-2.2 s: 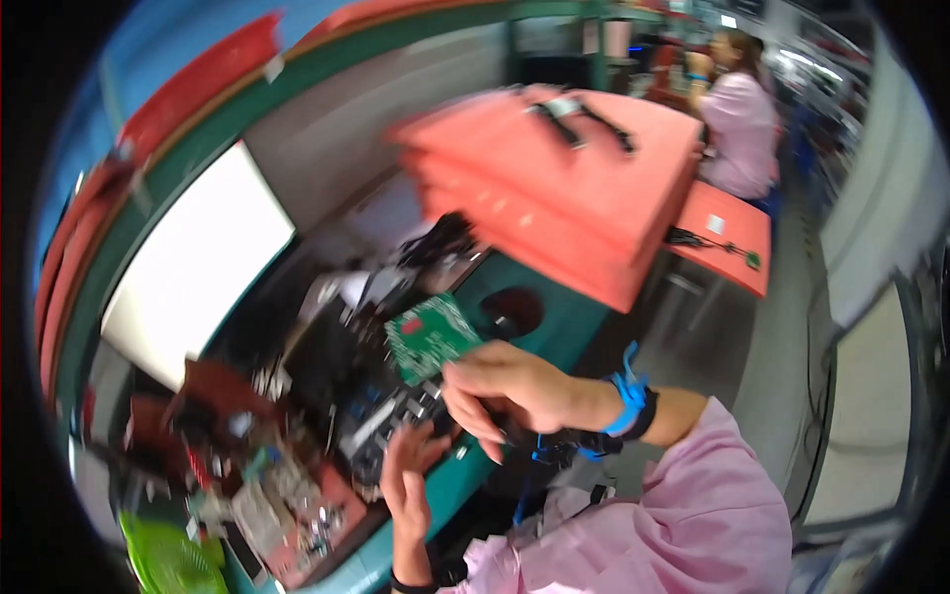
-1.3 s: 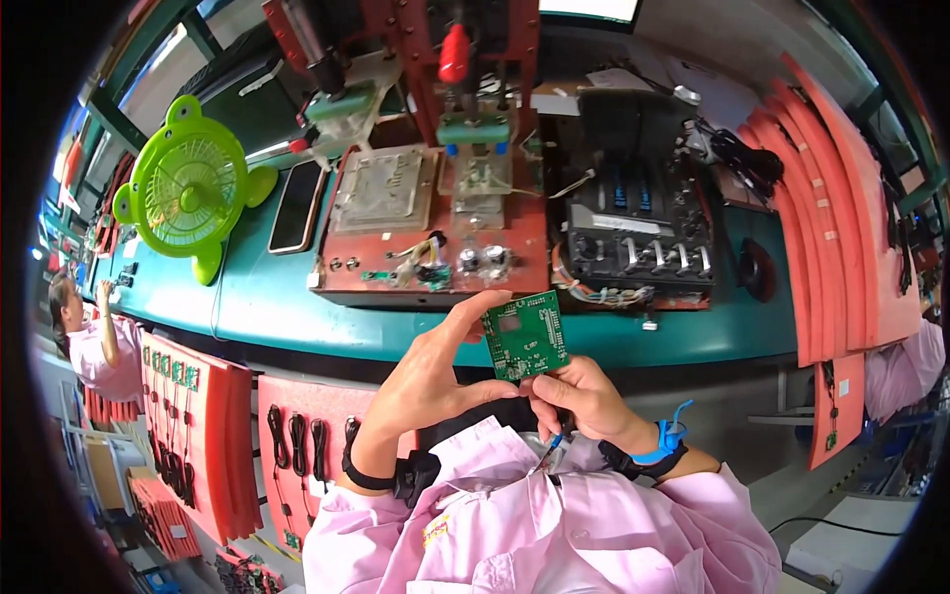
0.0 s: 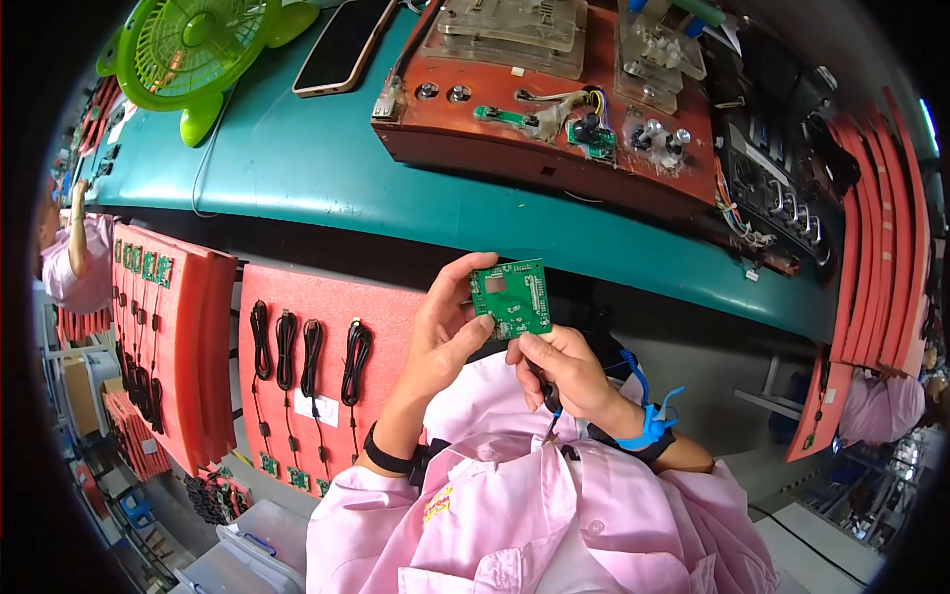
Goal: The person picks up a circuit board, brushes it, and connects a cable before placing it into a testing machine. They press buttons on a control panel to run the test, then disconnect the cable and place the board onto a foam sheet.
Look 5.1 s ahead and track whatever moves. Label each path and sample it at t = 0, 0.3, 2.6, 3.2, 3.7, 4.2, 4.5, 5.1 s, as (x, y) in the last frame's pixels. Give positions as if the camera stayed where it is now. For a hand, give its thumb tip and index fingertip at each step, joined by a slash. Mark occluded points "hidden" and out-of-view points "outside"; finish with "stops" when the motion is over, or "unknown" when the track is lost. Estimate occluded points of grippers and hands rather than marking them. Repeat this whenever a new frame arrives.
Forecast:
left hand: (490, 323)/(488, 255) (487, 326)/(486, 258) (480, 321)/(485, 274) (485, 314)/(490, 272) (486, 315)/(492, 274) (488, 318)/(492, 276) (486, 320)/(491, 273) (486, 321)/(484, 270)

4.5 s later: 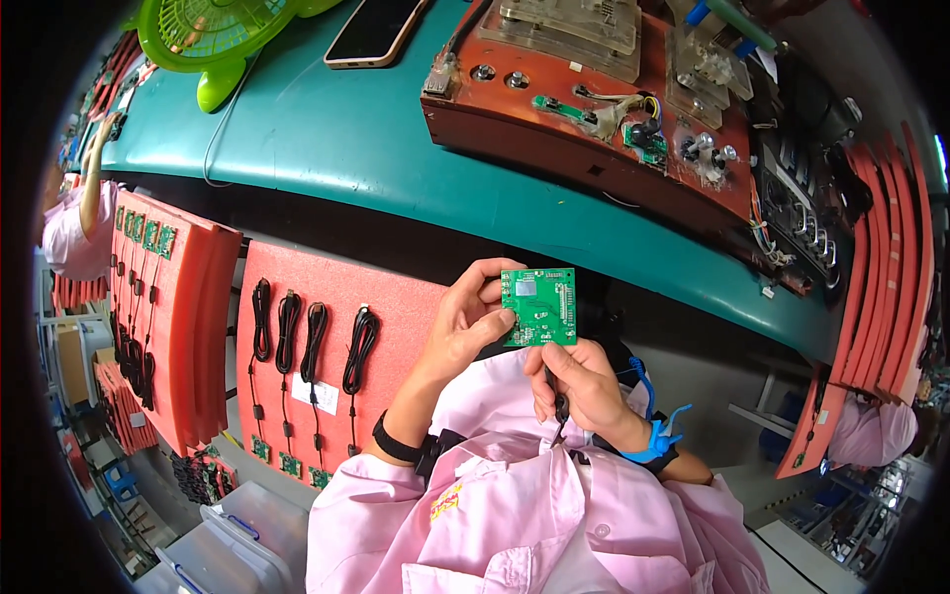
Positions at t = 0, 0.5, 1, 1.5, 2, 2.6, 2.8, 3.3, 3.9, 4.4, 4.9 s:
green circuit board: (539, 307) (538, 307) (654, 307) (666, 261) (864, 330) (801, 282) (777, 313) (696, 465) (672, 353) (639, 245) (268, 542)
black bundled USB cable: (560, 402) (563, 403) hidden hidden hidden (738, 343) (721, 394) hidden hidden hidden (568, 439)
left hand: (511, 315)/(518, 267) (512, 317)/(514, 264) (529, 315)/(532, 263) (535, 329)/(540, 301) (557, 352)/(560, 353) (627, 396)/(638, 376) (640, 382)/(627, 406) (599, 362)/(642, 380) (680, 420)/(716, 377) (701, 314)/(717, 224) outside/(348, 289)
right hand: (552, 343)/(529, 372) (552, 338)/(531, 365) (635, 351)/(631, 344) (687, 311)/(691, 307) (829, 349)/(788, 368) (787, 310)/(767, 295) (758, 357)/(738, 342) (711, 488)/(700, 473) (673, 393)/(669, 374) (753, 460)/(736, 457) (585, 490)/(572, 470)

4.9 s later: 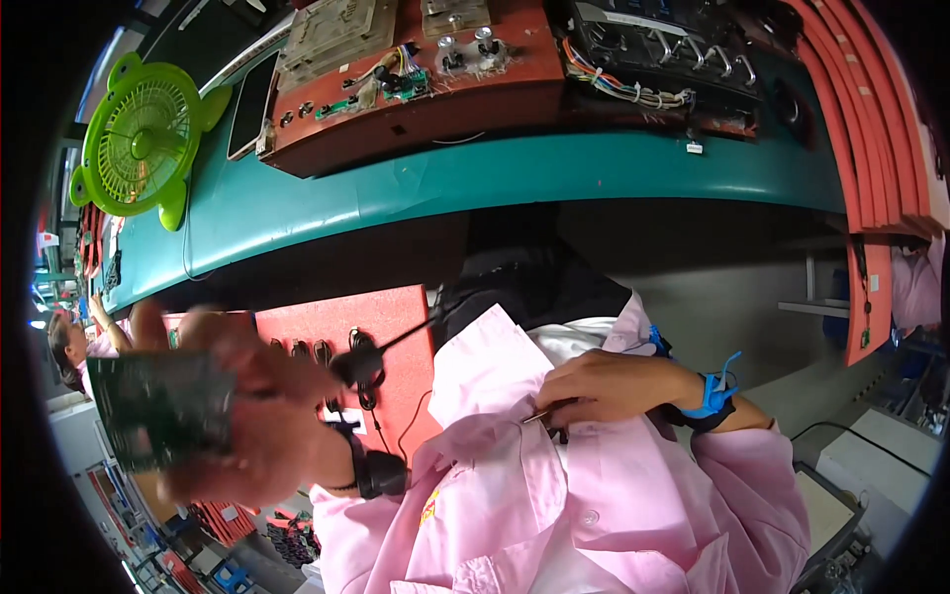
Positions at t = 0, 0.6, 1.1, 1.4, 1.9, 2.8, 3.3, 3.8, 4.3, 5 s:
green circuit board: (160, 408) (222, 546) (516, 325) (516, 325) (516, 325) (221, 485) (272, 304) (218, 93) (343, 16) (340, 21)
black bundled USB cable: (378, 353) (322, 453) hidden hidden hidden (380, 400) (367, 377) (411, 290) (371, 274) (403, 299)
left hand: (183, 486)/(167, 272) (263, 580)/(210, 465) (538, 271)/(522, 240) (549, 182)/(537, 169) (552, 211)/(552, 203) (221, 446)/(193, 426) (262, 341)/(247, 268) (216, 149)/(194, 77) (321, 50)/(328, 21) outside/(221, 2)
right hand: (561, 434)/(546, 415) (568, 415)/(551, 403) (625, 319)/(619, 318) (615, 226)/(608, 227) (613, 212)/(607, 213) (435, 370)/(403, 331) (416, 389)/(435, 376) (423, 345)/(360, 277) (377, 315)/(312, 215) (410, 294)/(358, 241)

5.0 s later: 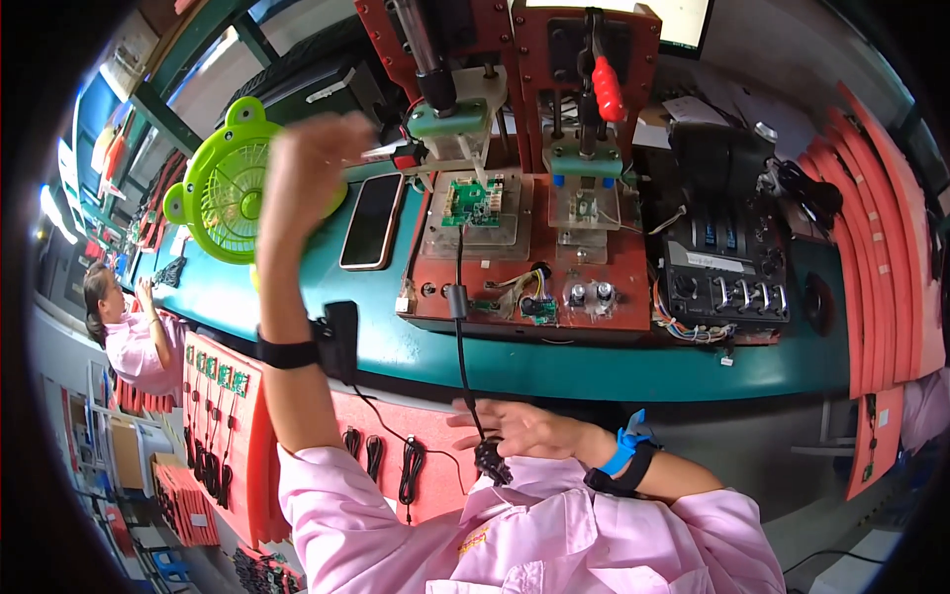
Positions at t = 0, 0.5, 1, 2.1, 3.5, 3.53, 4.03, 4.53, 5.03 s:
black bundled USB cable: (490, 460) (525, 462) (517, 430) (435, 430) (428, 396) (428, 394) (427, 395) (411, 388) (406, 389)
left hand: (359, 121)/(360, 137) outside (412, 438)/(423, 431) (416, 389)/(398, 373) (363, 319)/(391, 333) (366, 321)/(394, 336) (367, 327)/(380, 344) (350, 323)/(371, 345) (349, 289)/(339, 293)
right hand: (498, 460)/(457, 406) (499, 472)/(484, 446) (507, 450)/(502, 430) (460, 436)/(451, 414) (457, 391)/(439, 395) (456, 389)/(438, 393) (444, 386)/(431, 388) (426, 371)/(422, 378) (505, 418)/(507, 412)

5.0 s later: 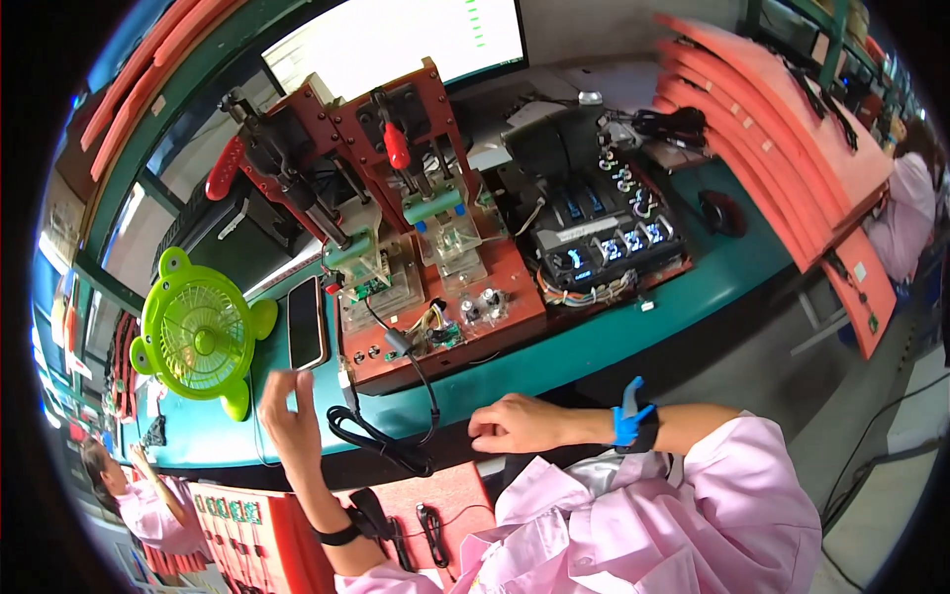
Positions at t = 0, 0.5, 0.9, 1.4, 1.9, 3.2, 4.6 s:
black bundled USB cable: (378, 441) (404, 458) (414, 452) (412, 456) (394, 453) (378, 446) (402, 460)
red-handled clamp lever: (224, 168) (224, 168) (224, 168) (224, 168) (224, 168) (172, 145) (215, 183)
left hand: (303, 371)/(297, 378) (362, 407)/(356, 429) (369, 410)/(367, 432) (368, 411)/(366, 432) (363, 415)/(347, 427) (119, 121)/(137, 163) (367, 415)/(361, 435)
right hand: (475, 439)/(478, 435) (528, 380)/(525, 386) (539, 374)/(533, 380) (541, 378)/(535, 384) (535, 376)/(530, 382) (519, 380)/(518, 388) (539, 376)/(536, 381)

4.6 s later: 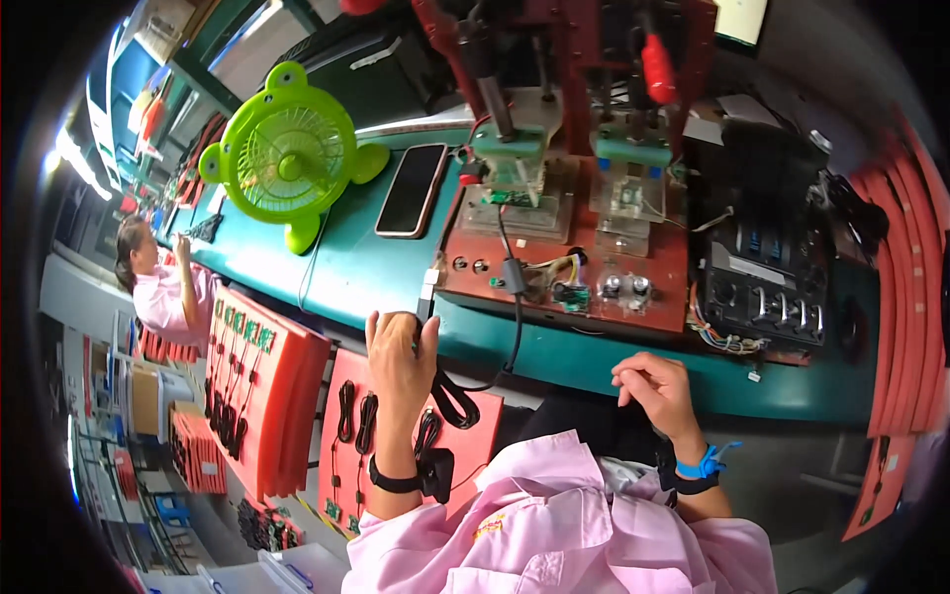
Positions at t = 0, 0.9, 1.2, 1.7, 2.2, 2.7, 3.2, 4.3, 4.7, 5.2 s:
black bundled USB cable: (450, 395) (433, 376) stops
left hand: (433, 319)/(416, 335) (446, 264)/(434, 260) (444, 257)/(436, 253) (446, 264)/(443, 261) (468, 261)/(457, 266) (468, 266)/(471, 262) (461, 295)/(453, 258) (460, 302)/(487, 262) (477, 310)/(505, 275) (541, 294)/(547, 271)
right hand: (625, 374)/(618, 375) (610, 371)/(605, 373) (607, 373)/(598, 373) (608, 375)/(601, 376) (609, 376)/(603, 375) (610, 375)/(602, 376) (606, 373)/(598, 373) (515, 337)/(535, 271) (542, 345)/(537, 283) (626, 375)/(626, 369)

